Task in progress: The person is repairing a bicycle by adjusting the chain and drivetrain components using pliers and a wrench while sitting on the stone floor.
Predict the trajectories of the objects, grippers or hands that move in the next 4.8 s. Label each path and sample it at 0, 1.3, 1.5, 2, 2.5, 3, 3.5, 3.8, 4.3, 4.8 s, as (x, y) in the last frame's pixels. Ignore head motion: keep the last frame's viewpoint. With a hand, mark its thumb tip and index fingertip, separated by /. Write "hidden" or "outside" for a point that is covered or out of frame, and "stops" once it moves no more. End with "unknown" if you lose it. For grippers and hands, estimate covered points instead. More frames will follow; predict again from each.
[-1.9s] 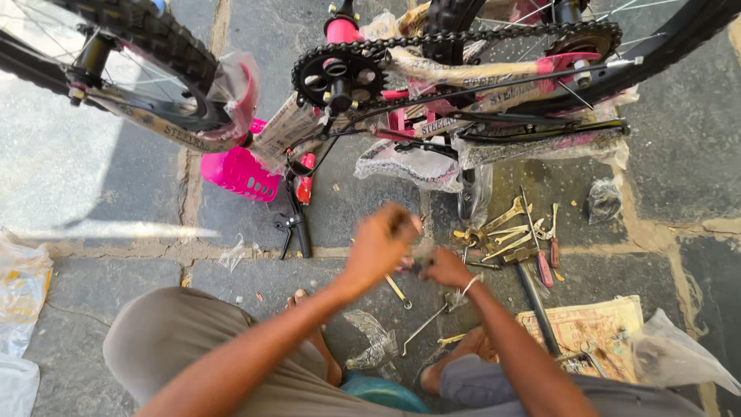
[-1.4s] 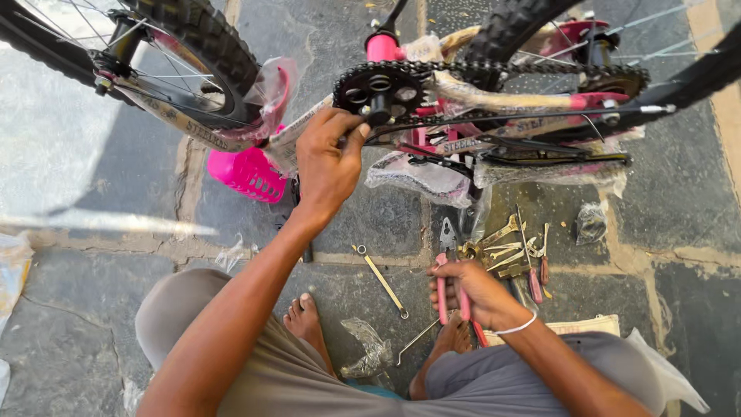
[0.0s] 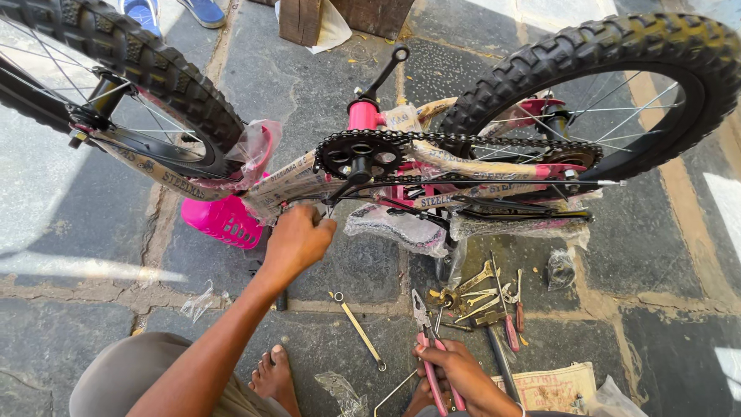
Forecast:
pink-handled pliers: (432, 347) (422, 353) (419, 353) (419, 352) (416, 356) (413, 358) (411, 357) (414, 363) (413, 359) (407, 359)
bicycle chain: (463, 139) (458, 141) (456, 145) (450, 140) (443, 145) stops
left hand: (326, 220)/(317, 229) (303, 168)/(317, 177) (299, 164)/(310, 181) (286, 159)/(296, 169) (291, 162)/(298, 177) (288, 157)/(297, 181) (287, 150)/(300, 173) (290, 164)/(299, 181) (287, 168)/(297, 177) (292, 163)/(295, 177)
right hand: (419, 351)/(420, 358) (414, 361)/(418, 373) (413, 361)/(418, 375) (412, 365)/(410, 367) (408, 364)/(409, 370) (406, 366)/(412, 380) (405, 367)/(411, 382) (408, 372)/(408, 377) (406, 363)/(410, 378) (400, 366)/(411, 383)

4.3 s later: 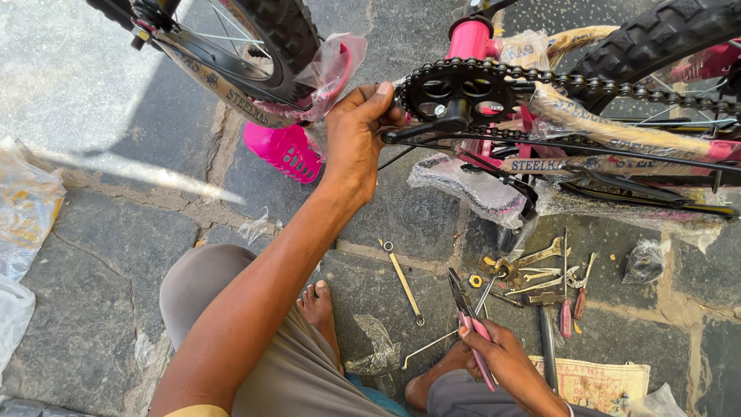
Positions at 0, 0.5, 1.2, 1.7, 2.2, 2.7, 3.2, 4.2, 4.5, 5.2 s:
pink-handled pliers: (470, 323) (463, 321) (463, 324) (462, 324) (461, 324) (464, 324) (464, 323) (473, 323) (489, 322) (485, 274)
black crank and chainring: (457, 97) (460, 99) (463, 98) (465, 100) (460, 101) (473, 101) (475, 96) (452, 92) (445, 91) (445, 91)
bicycle chain: (579, 81) (584, 85) (583, 86) (582, 89) (581, 88) (592, 89) (596, 83) (518, 114) (498, 121) (498, 121)
left hand: (384, 86)/(391, 99) (390, 80)/(389, 99) (382, 74)/(387, 104) (386, 76)/(391, 104) (385, 90)/(389, 91) (396, 82)/(402, 94) (401, 84)/(402, 105) (398, 225)/(395, 218) (381, 224)/(378, 219) (403, 36)/(380, 59)
right hand: (463, 326)/(462, 341) (456, 328)/(462, 345) (455, 329)/(460, 347) (454, 329)/(460, 348) (453, 329)/(461, 349) (455, 330)/(460, 347) (456, 328)/(463, 346) (475, 325)/(458, 330) (492, 330)/(476, 334) (472, 290)/(474, 286)

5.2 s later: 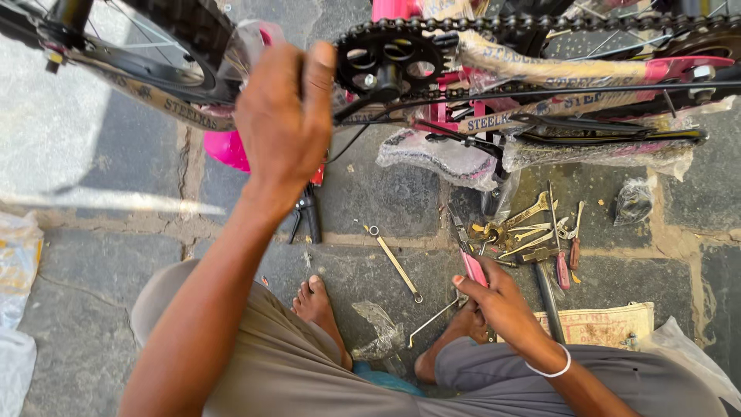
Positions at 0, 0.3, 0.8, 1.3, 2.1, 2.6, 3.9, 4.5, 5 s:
pink-handled pliers: (469, 257) (467, 263) (461, 275) (457, 283) (461, 285) (471, 269) hidden hidden (577, 90)
black crank and chainring: (388, 63) (396, 61) (385, 80) (387, 86) (387, 85) (398, 87) (402, 80) stops
bicycle chain: (533, 23) (452, 91) (443, 95) (448, 96) (449, 98) hidden hidden (454, 78) (450, 79)
left hand: (311, 36)/(298, 64) (321, 41)/(314, 82) (318, 53)/(321, 82) (323, 54)/(320, 87) (323, 54)/(326, 87) (343, 53)/(333, 84) (347, 54)/(336, 92) stops
right hand: (457, 277)/(460, 270) (457, 285)/(468, 261) (452, 295)/(468, 272) (446, 304)/(461, 278) (454, 304)/(469, 286) (474, 302)/(474, 287) unknown

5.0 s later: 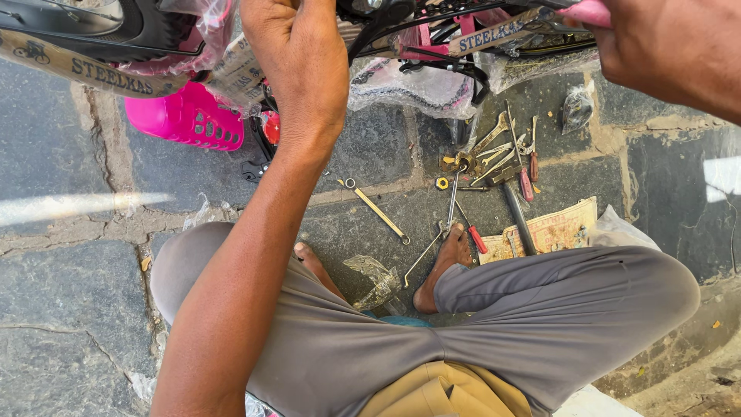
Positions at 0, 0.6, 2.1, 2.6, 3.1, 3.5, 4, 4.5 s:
pink-handled pliers: (582, 12) (568, 18) outside outside outside (483, 150) (470, 148) (463, 164)
black crank and chainring: (384, 7) (377, 7) hidden hidden hidden outside outside outside
bicycle chain: (452, 8) hidden hidden hidden hidden (453, 23) (482, 27) (505, 14)
left hand: outside/(313, 35) outside/(307, 26) outside outside outside outside outside outside
right hand: (593, 22)/(586, 21) (585, 28)/(611, 38) outside unknown

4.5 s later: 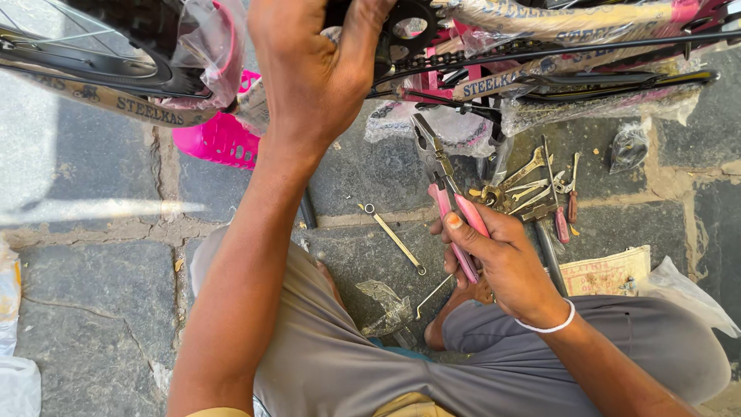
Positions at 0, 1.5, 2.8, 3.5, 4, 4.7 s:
pink-handled pliers: (449, 192) (434, 234) (405, 192) (367, 176) (357, 178) (373, 165)
black crank and chainring: (376, 23) (397, 27) (394, 24) (388, 12) (383, 9) (393, 19)
bicycle chain: (452, 56) outside outside outside outside (456, 59)
left hand: outside (339, 65)/(374, 81) (331, 64)/(346, 67) stops
right hand: (452, 218)/(434, 222) (440, 241)/(424, 241) (428, 208)/(414, 230) (395, 173)/(373, 198) (388, 171)/(364, 196) (400, 170)/(381, 199)

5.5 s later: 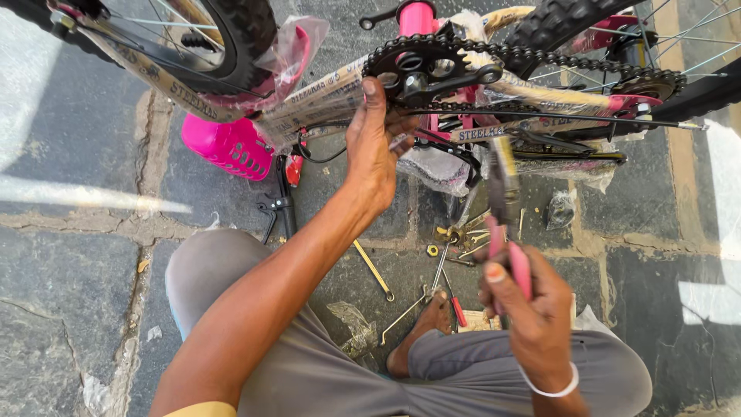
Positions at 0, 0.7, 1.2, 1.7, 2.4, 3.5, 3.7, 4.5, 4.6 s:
pink-handled pliers: (504, 226) (455, 255) (436, 264) (435, 269) (371, 284) (365, 298) stops
black crank and chainring: (419, 72) (433, 69) (462, 66) (409, 46) (397, 53) (428, 68) (433, 88) stops
bicycle chain: (544, 58) (542, 66) (563, 65) (536, 38) (500, 30) (511, 45) (482, 72) stops
left hand: (370, 91)/(395, 97) (440, 58)/(439, 19) (481, 88)/(500, 55) (371, 88)/(349, 65) (411, 115)/(394, 118) (409, 60)/(397, 78) (464, 145)/(453, 145) (501, 191)/(502, 176) (495, 191)/(495, 175)
right hand: (492, 268)/(484, 264) (457, 268)/(443, 263) (436, 279)/(427, 284) (436, 281)/(424, 283) (363, 290)/(373, 289) (540, 204)/(546, 201) (605, 197)/(607, 197) (473, 260)/(481, 264) (471, 255)/(479, 260)

